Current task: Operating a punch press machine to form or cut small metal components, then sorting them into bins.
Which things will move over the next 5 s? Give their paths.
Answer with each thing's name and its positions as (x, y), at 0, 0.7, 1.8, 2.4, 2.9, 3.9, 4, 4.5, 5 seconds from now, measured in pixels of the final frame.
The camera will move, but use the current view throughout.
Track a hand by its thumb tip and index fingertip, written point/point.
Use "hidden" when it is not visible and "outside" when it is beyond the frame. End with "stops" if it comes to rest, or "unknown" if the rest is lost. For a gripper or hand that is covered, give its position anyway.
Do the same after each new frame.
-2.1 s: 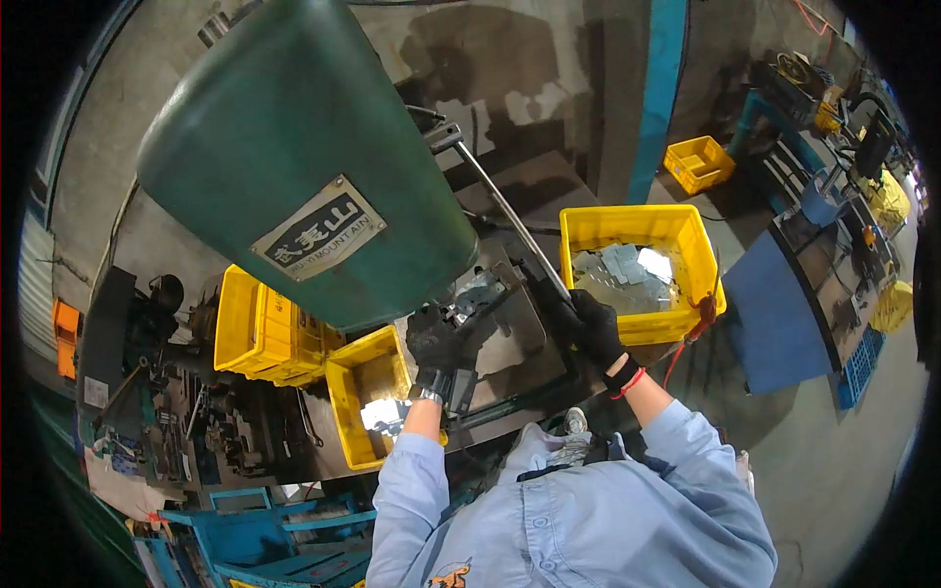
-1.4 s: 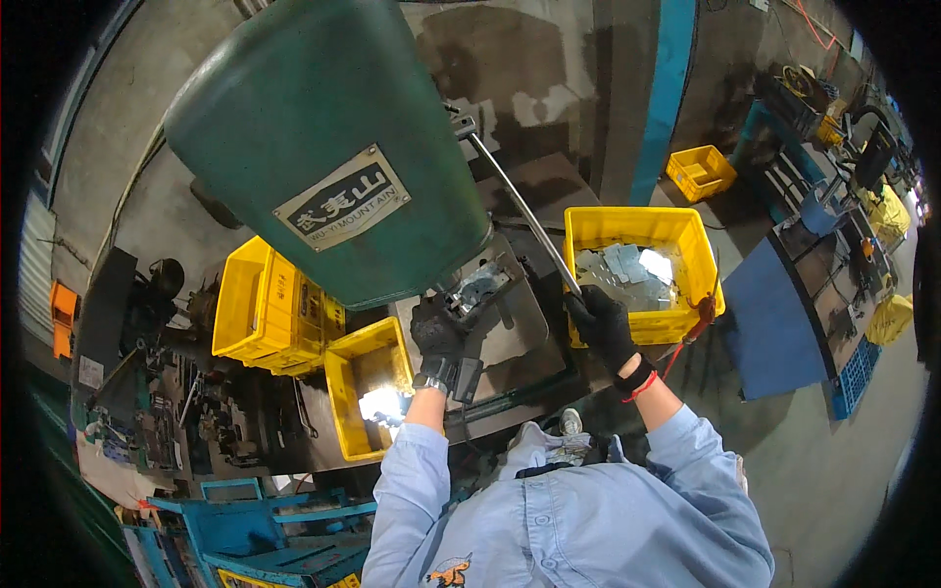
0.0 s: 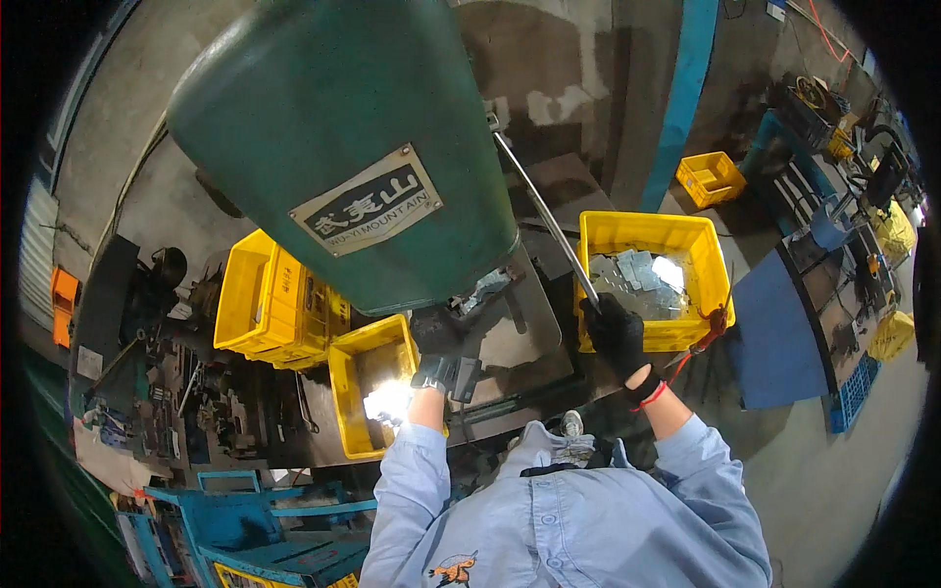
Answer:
right hand: (588, 318)/(591, 307) (575, 311)/(578, 300) (580, 308)/(578, 300) (585, 309)/(587, 309) (592, 318)/(597, 315) (577, 311)/(581, 305) (576, 312)/(580, 306) (573, 310)/(571, 304) (568, 307)/(570, 301)

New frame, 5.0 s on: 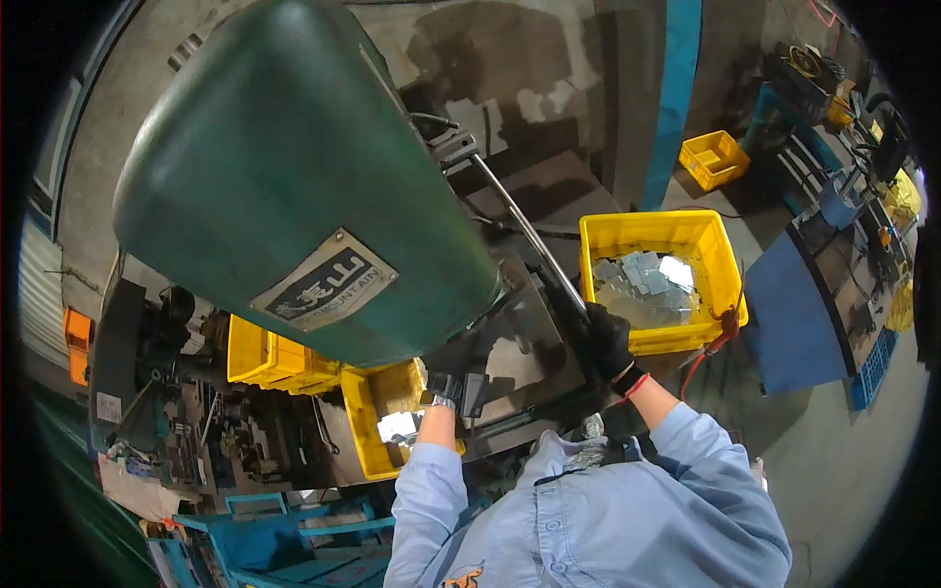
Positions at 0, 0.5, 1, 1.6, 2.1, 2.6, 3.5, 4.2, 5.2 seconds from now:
steel press lever with black knob: (534, 235) (533, 236) (541, 238) (543, 239) (536, 238) (561, 248) (570, 260) (542, 235) (540, 239)
dark steel holding fixture: (491, 310) (487, 305) (486, 307) (485, 310) (473, 319) (474, 330) (473, 334) (476, 334) (477, 328)
small shiny metal plate: (487, 299) (485, 297) (485, 295) (485, 296) (472, 307) (463, 328) stops
left hand: (482, 327)/(461, 312) (480, 325)/(453, 319) (477, 322)/(450, 318) (486, 322)/(448, 311) (476, 337)/(437, 322) (466, 349)/(439, 332) stops
right hand: (575, 322)/(577, 316) (578, 328)/(581, 316) (586, 333)/(590, 323) (591, 336)/(594, 333) (592, 339)/(597, 333) (599, 336)/(605, 332) (591, 322)/(594, 313) (582, 318)/(583, 313) (585, 332)/(588, 332)

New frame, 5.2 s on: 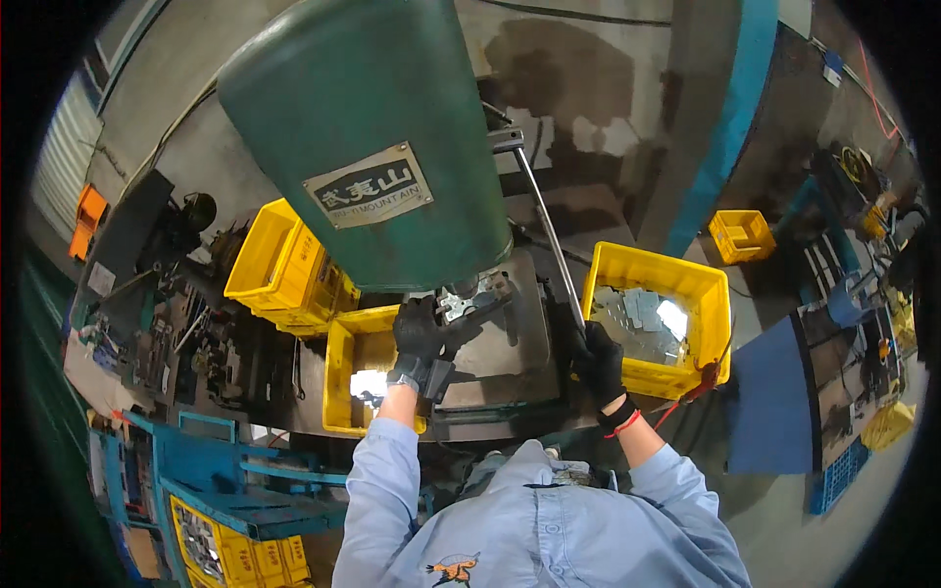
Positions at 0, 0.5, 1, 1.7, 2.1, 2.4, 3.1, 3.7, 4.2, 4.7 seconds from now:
steel press lever with black knob: (554, 244) (556, 239) (575, 273) (585, 283) (589, 289) (587, 288) (583, 295) (576, 292) (574, 285) (572, 271)
dark steel holding fixture: (473, 310) (468, 311) (440, 315) (419, 319) (416, 316) (408, 314) (416, 315) (396, 316) (409, 318) (419, 318)
left hand: (461, 323)/(434, 301) (449, 322)/(432, 306) (469, 329)/(437, 309) (447, 331)/(421, 316) (451, 328)/(422, 318) (449, 326)/(419, 317) (446, 328)/(419, 313) (448, 330)/(417, 318) (449, 332)/(418, 317) (440, 341)/(424, 322)
right hand: (572, 340)/(574, 340) (576, 342)/(577, 342) (591, 346)/(591, 338) (597, 346)/(595, 340) (596, 347)/(595, 338) (593, 342)/(593, 340) (590, 329)/(587, 324) (579, 323)/(582, 317) (579, 325)/(579, 321) (583, 336)/(586, 338)

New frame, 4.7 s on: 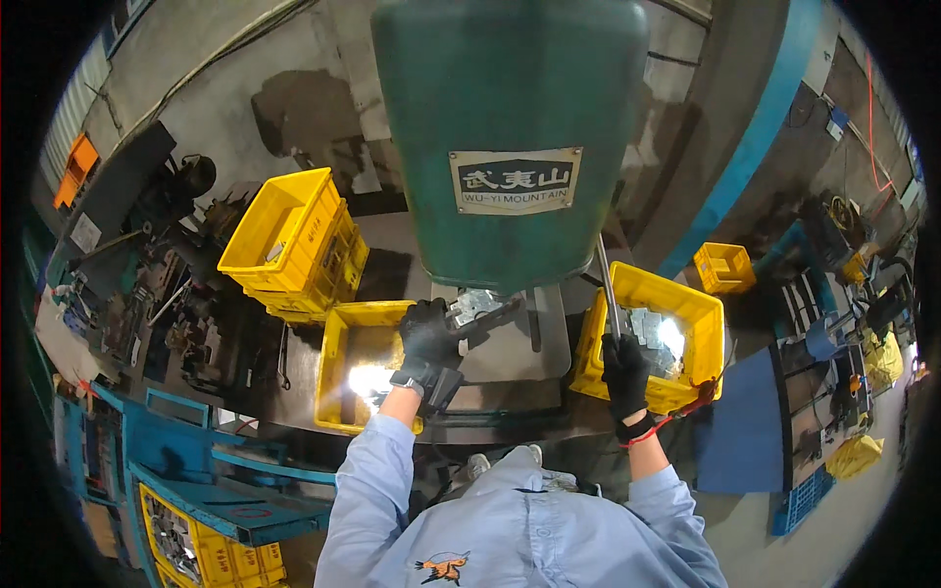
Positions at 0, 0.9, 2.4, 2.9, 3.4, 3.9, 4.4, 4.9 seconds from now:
steel press lever with black knob: (607, 287) (615, 282) (632, 294) (632, 294) (632, 294) (632, 294) (632, 294) (624, 273)
dark steel holding fixture: (484, 316) (488, 322) (501, 347) (501, 347) (546, 347) (529, 350) (526, 345) (502, 326)
small shiny metal plate: (475, 306) (478, 305) (502, 350) hidden hidden hidden hidden hidden
small shiny metal plate: hidden hidden hidden (442, 359) (477, 352) (513, 345) (508, 335) (487, 317)
left hand: (465, 341)/(450, 321) (465, 340)/(468, 323) (373, 382)/(371, 374) (428, 372)/(423, 345) (521, 369)/(516, 339) (508, 365)/(485, 318) (511, 361)/(480, 335) (488, 352)/(453, 320)
right hand: (607, 348)/(608, 350) (617, 352)/(615, 351) (524, 360)/(511, 338) (624, 346)/(627, 324) (540, 372)/(537, 340) (531, 362)/(542, 321) (551, 337)/(563, 306) (625, 348)/(628, 324)

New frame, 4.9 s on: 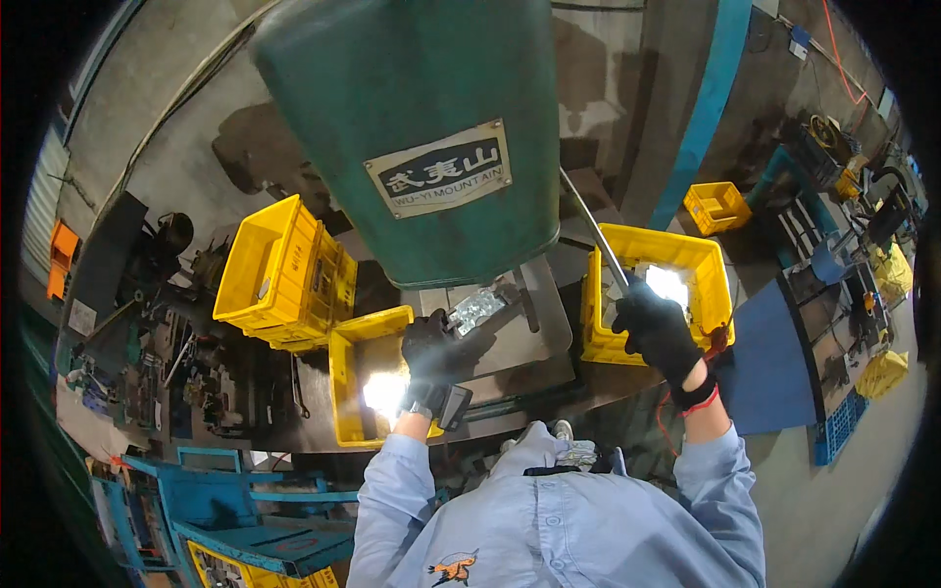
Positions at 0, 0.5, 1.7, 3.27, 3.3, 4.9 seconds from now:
steel press lever with black knob: (600, 235) (583, 242) (564, 219) (571, 218) stops
dark steel holding fixture: (482, 318) (480, 315) (498, 305) (486, 316) (486, 315) (505, 296)
left hand: (483, 343)/(442, 318) (474, 348)/(454, 318) (489, 338)/(450, 313) (482, 347)/(436, 323) (482, 347)/(436, 323) (484, 321)/(463, 295)
right hand: (618, 314)/(617, 287) (598, 310)/(600, 303) (592, 308)/(590, 308) (597, 313)/(601, 315) (598, 315)/(603, 314) (602, 326)/(599, 315)

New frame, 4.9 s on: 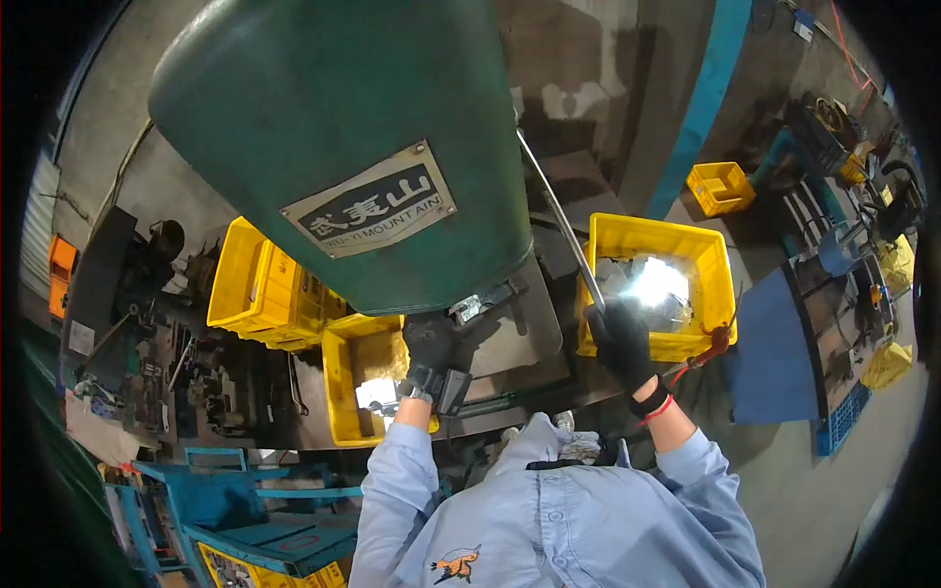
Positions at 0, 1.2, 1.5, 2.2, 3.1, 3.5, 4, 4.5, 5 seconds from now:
small shiny metal plate: (470, 307) (472, 310) (474, 309) (473, 300) (473, 299) (482, 294) stops
left hand: (470, 326)/(447, 298) (482, 328)/(449, 306) (481, 329)/(450, 310) (491, 330)/(445, 294) (474, 327)/(449, 306) (484, 318)/(456, 297) (494, 316)/(457, 296) (492, 314)/(458, 291) (484, 323)/(453, 297)
right hand: (594, 330)/(591, 319) (583, 310)/(578, 312) (584, 306)/(576, 308) (591, 312)/(583, 313) (594, 324)/(599, 320) (596, 327)/(599, 321) (597, 324)/(592, 316) (594, 328)/(592, 316) (580, 317)/(584, 314)

